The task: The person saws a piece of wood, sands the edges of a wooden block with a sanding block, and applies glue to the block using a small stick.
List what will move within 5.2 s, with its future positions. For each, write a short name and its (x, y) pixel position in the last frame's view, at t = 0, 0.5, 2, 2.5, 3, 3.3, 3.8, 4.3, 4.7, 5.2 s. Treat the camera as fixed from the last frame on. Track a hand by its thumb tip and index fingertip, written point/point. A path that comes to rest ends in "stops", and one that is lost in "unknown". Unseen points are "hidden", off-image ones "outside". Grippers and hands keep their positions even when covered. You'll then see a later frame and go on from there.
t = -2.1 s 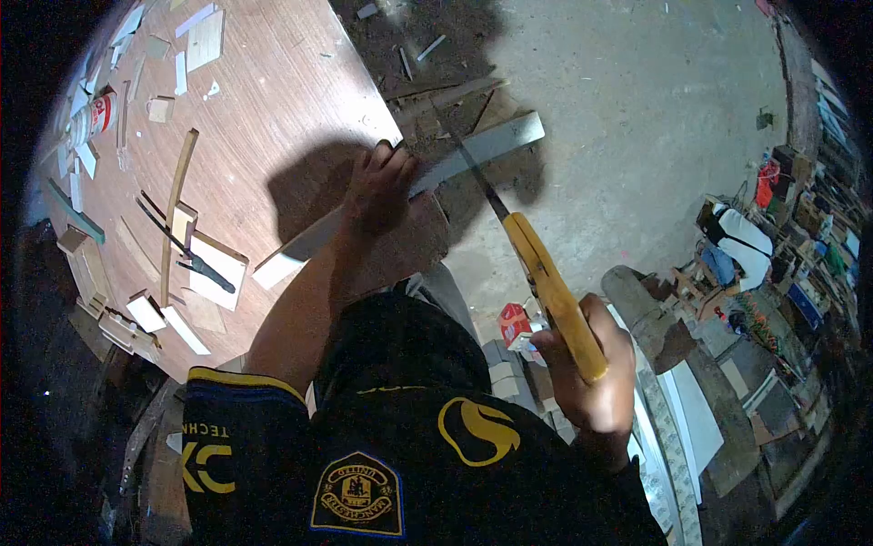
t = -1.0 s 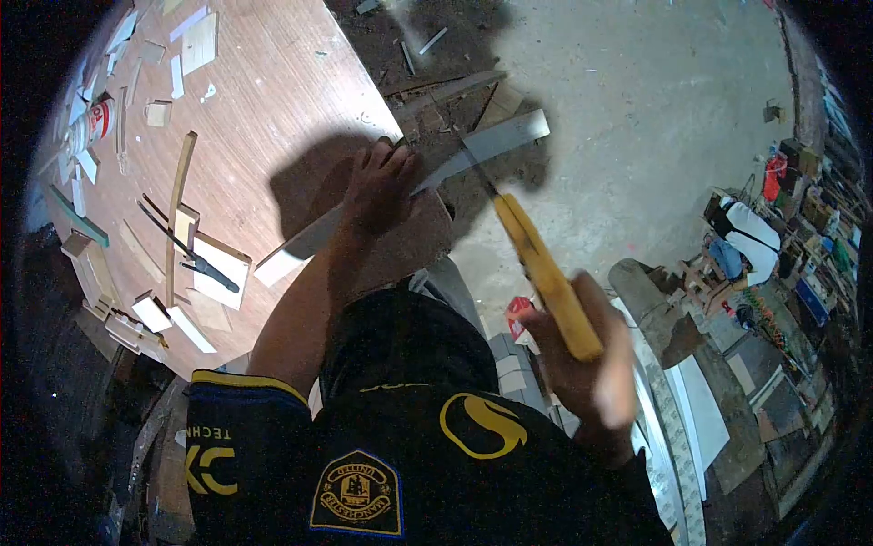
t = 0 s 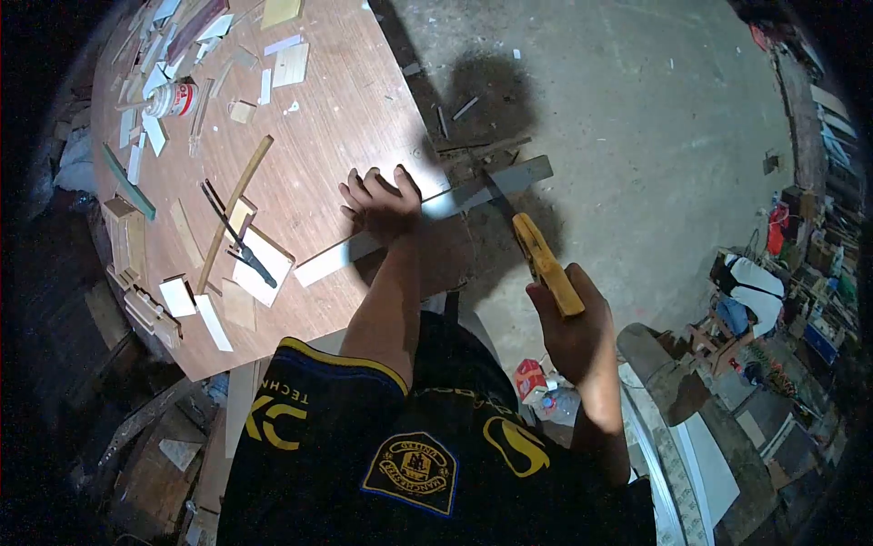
hand saw with yellow handle: (522, 227) (514, 197) (537, 232) (513, 200) (519, 212) (515, 205) (526, 216) (520, 202) (527, 206) (551, 207)
right hand: (534, 287)/(553, 297) (528, 253)/(540, 257) (554, 310)/(581, 318) (530, 259)/(543, 265) (539, 279)/(554, 288) (533, 277)/(550, 284) (541, 278)/(562, 285) (539, 267)/(560, 276) (541, 271)/(563, 273) (568, 279)/(593, 292)

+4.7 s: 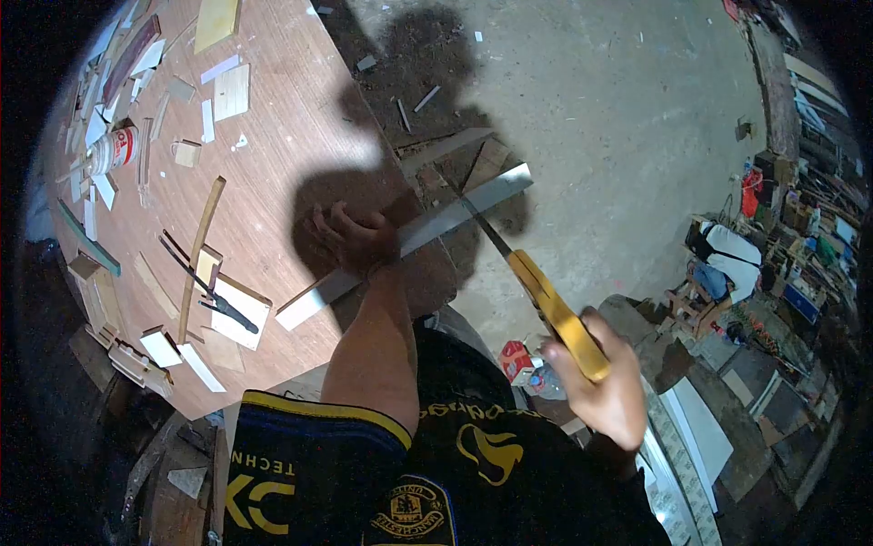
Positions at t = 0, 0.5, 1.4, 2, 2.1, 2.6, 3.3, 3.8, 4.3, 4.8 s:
hand saw with yellow handle: (517, 262) (544, 265) (525, 283) (499, 249) (494, 245) (495, 250) (487, 245) (515, 267) (522, 285) (527, 273)
left hand: (354, 201)/(335, 196) (362, 210)/(342, 200) (358, 208)/(339, 201) (364, 213)/(340, 203) (366, 211)/(342, 202) (426, 243)/(417, 208) (427, 242)/(431, 206) (429, 241)/(431, 207) (422, 239)/(414, 219) (426, 238)/(429, 204)
right hand: (536, 336)/(557, 331) (564, 347)/(587, 352) (546, 366)/(567, 363) (514, 322)/(539, 321) (513, 311)/(537, 313) (507, 308)/(526, 305) (513, 313)/(533, 314) (540, 336)/(564, 342) (544, 350)/(555, 352) (550, 338)/(567, 347)

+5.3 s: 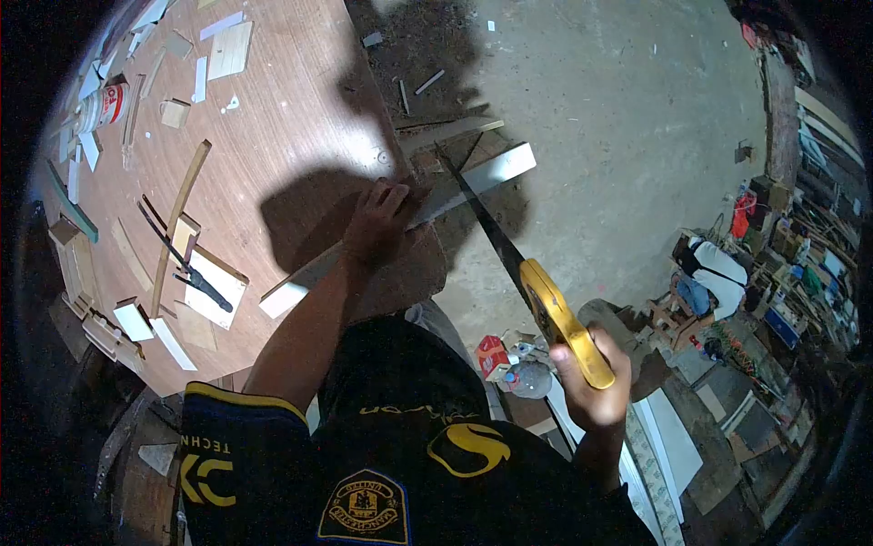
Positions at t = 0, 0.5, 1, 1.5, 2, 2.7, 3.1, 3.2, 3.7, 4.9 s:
hand saw with yellow handle: (528, 272) (532, 279) (510, 248) (524, 265) (533, 269) (531, 270) (521, 252) (538, 275) (535, 271) (535, 266)
right hand: (547, 351)/(559, 356) (548, 350)/(555, 350) (529, 329)/(548, 335) (538, 330)/(551, 335) (544, 337)/(562, 341) (549, 342)/(564, 340) (545, 340)/(564, 339) (563, 360)/(580, 355) (557, 357)/(572, 349) (555, 344)/(572, 339)

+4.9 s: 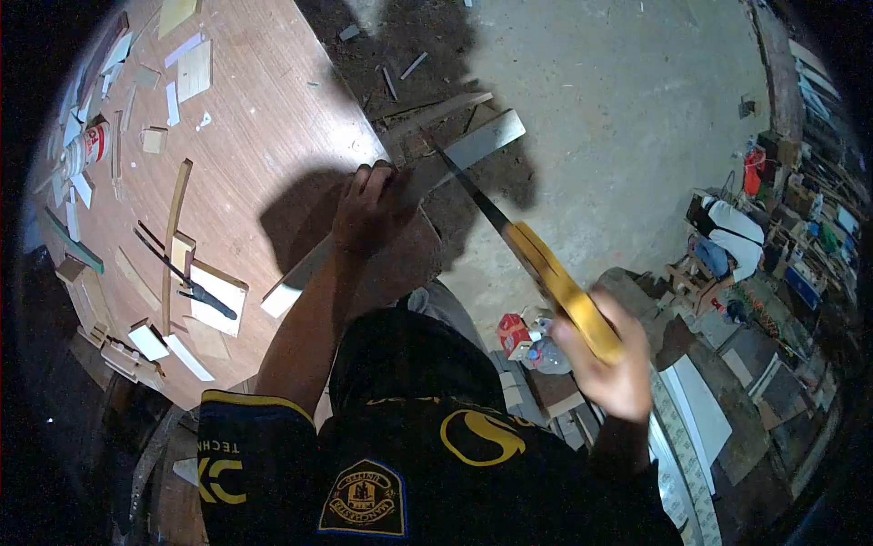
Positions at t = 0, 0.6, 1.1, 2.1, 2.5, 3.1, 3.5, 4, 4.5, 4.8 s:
hand saw with yellow handle: (517, 238) (514, 229) (516, 232) (490, 216) (497, 213) (506, 225) (498, 217) stops
long white wooden plank: (387, 206) (394, 209) (390, 204) (384, 209) (382, 208) (372, 211) (375, 204) (396, 162) stops
left hand: (408, 204)/(410, 169) (409, 207)/(415, 171) (411, 205)/(408, 168) (412, 203)/(406, 166) (410, 204)/(409, 168) (414, 199)/(406, 162) (414, 200)/(405, 162) (440, 109)/(429, 91) (502, 125)/(481, 118) (497, 120)/(483, 119)
right hand: (548, 323)/(568, 316) (542, 311)/(565, 306) (536, 309)/(561, 306) (524, 287)/(545, 286) (522, 288)/(549, 288) (545, 312)/(575, 306) (527, 310)/(562, 295) (509, 357)/(550, 324) (503, 354)/(544, 295) (501, 335)/(551, 301)

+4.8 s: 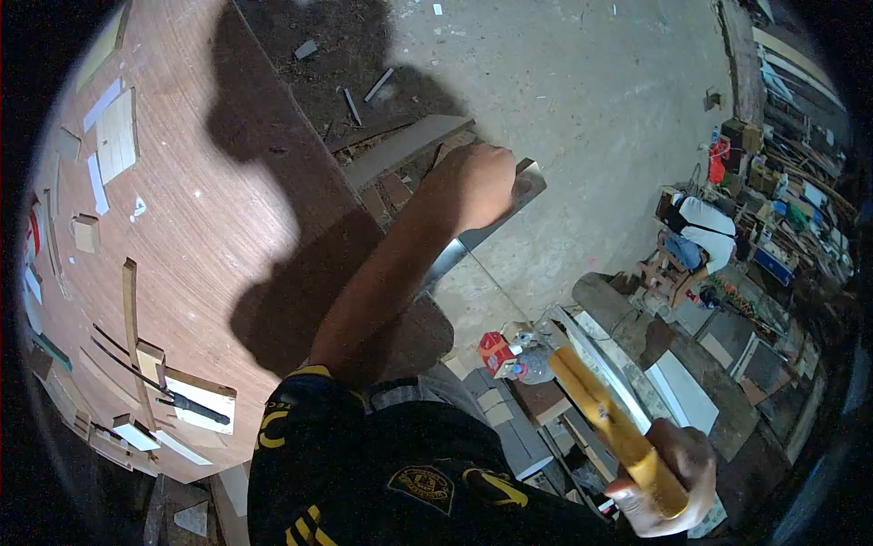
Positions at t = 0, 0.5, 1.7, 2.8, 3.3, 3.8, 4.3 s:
hand saw with yellow handle: (561, 360) (517, 346) (581, 402) (565, 403) (601, 403) (604, 359) (640, 381)
short white wooden block: (502, 206) (503, 205) (501, 205) (500, 203) (500, 202) (523, 168) (483, 126)
left hand: (515, 184)/(494, 180) (519, 186)/(497, 178) (523, 183)/(496, 174) (527, 184)/(498, 175) (526, 185)/(496, 176) (539, 141)/(511, 141) (485, 83)/(464, 75)
right hand: (589, 502)/(625, 455) (559, 461)/(590, 416) (610, 506)/(647, 468) (588, 504)/(628, 468) (632, 503)/(667, 459) (628, 441)/(655, 406) (634, 416)/(643, 415)

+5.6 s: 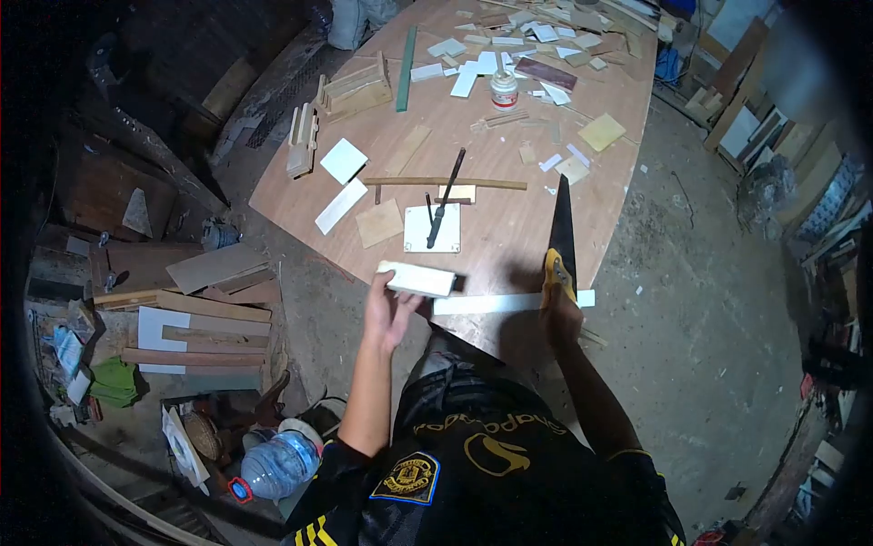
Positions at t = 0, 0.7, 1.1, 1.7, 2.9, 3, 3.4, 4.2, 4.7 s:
hand saw with yellow handle: (561, 246) (541, 216) stops
short white wooden block: (416, 278) (371, 235) (357, 212) (349, 204) (315, 214) (310, 218) (257, 225) (325, 204) (435, 218)
wooden sanding block: (457, 194) (457, 194) (457, 194) (457, 194) (481, 209) (494, 212) (510, 221) (407, 211) (484, 274)
left hand: (391, 272)/(403, 268) (356, 245)/(363, 239) (350, 221)/(361, 214) (352, 205)/(357, 196) (305, 206)/(328, 204) (300, 209)/(323, 208) (246, 218)/(266, 214) (327, 221)/(334, 195) (448, 260)/(471, 220)
right hand: (547, 294)/(554, 285) (453, 244)/(468, 235) (218, 161)/(219, 171) (450, 178)/(450, 166) (465, 213)/(473, 188) (465, 217)/(481, 192) (481, 229)/(491, 220) (346, 211)/(368, 183) (429, 307)/(517, 260)

